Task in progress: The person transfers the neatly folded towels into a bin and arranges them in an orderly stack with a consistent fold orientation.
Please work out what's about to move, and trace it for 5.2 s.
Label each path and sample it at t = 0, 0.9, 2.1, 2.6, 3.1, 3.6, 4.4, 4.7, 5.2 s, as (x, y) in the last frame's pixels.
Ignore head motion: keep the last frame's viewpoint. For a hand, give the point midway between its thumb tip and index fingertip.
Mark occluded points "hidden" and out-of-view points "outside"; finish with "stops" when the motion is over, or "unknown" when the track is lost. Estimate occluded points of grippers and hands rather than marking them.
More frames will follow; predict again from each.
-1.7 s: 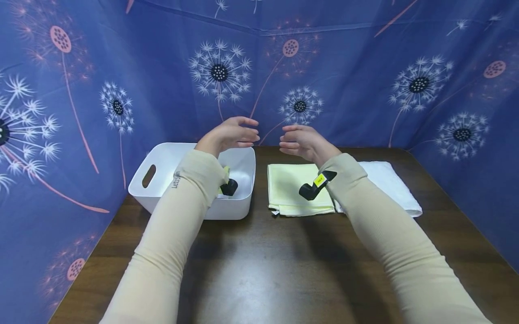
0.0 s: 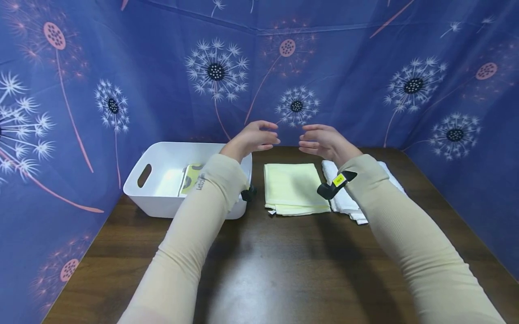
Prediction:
left hand: (284, 133) (290, 140) (294, 152) (293, 157) (292, 160) (290, 164) (285, 172) (284, 173) (281, 178)
right hand: (309, 131) (318, 133) (322, 142) (322, 147) (326, 151) (327, 156) (325, 163) (325, 165) (326, 170)

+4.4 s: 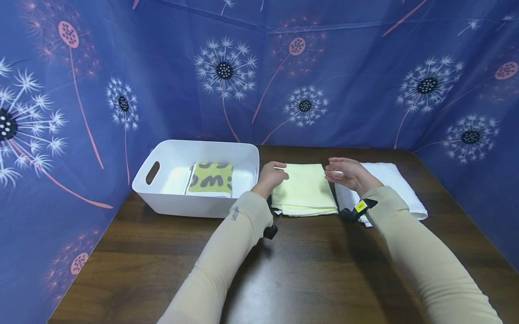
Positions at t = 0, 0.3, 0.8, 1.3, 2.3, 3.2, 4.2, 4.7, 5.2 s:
left hand: (292, 172) (291, 173) (288, 178) (287, 179) (279, 179) (282, 182) (280, 181) (281, 179) (284, 177)
right hand: (334, 164) (334, 166) (334, 171) (337, 174) (339, 177) (330, 182) (330, 184) (332, 183) (335, 181)

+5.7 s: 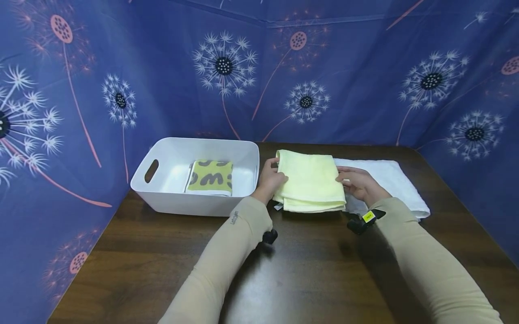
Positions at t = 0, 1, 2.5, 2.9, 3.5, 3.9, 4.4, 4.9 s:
folded pale yellow towel: (310, 180) (313, 172) (308, 160) (304, 156) (299, 150) (292, 148) (282, 145) (275, 144)
left hand: (287, 168) (290, 159) (286, 143) (283, 138) (276, 132) (269, 129) (259, 127) (253, 125)
right hand: (342, 174) (347, 165) (346, 151) (344, 145) (338, 140) (332, 138) (323, 136) (317, 135)

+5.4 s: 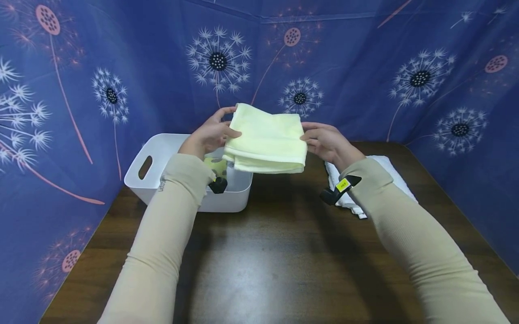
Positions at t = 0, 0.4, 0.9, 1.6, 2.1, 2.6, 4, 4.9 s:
folded pale yellow towel: (265, 139) (259, 137) (248, 135) (233, 135) (223, 137) (213, 140) (204, 155) (201, 158)
left hand: (243, 120) (236, 119) (224, 118) (209, 118) (199, 118) (190, 122) (180, 139) (179, 142)
right hand: (306, 130) (299, 128) (288, 125) (273, 127) (261, 129) (252, 133) (240, 148) (238, 150)

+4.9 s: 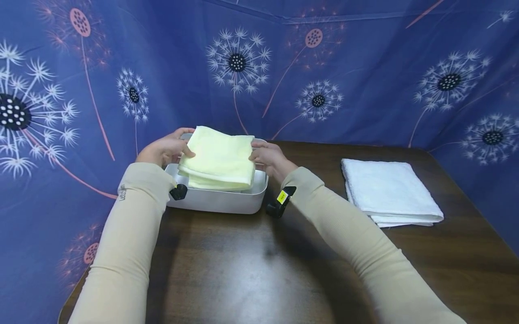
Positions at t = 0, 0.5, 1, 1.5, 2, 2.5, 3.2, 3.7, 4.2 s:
folded pale yellow towel: (218, 158) (226, 173) stops
left hand: (197, 142) (190, 144) (193, 144) (200, 137) (208, 133) (214, 130) (227, 126) (241, 123) (249, 120)
right hand: (254, 152) (253, 152) (256, 146) (263, 142) (271, 141) (282, 137) (298, 134) (310, 130) (324, 129)

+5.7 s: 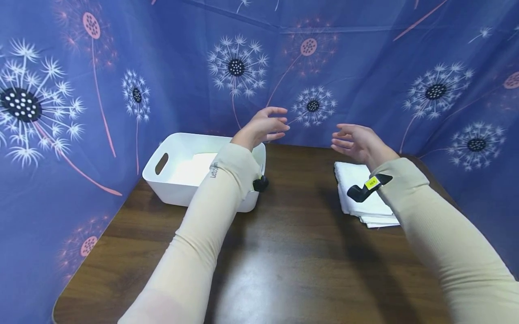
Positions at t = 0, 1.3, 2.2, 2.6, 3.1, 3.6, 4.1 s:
left hand: (293, 118) (317, 129) (330, 142) (334, 146) (339, 149) (341, 152) (345, 161)
right hand: (344, 126) (366, 131) (384, 139) (391, 141) (392, 145) (393, 150) (395, 159)

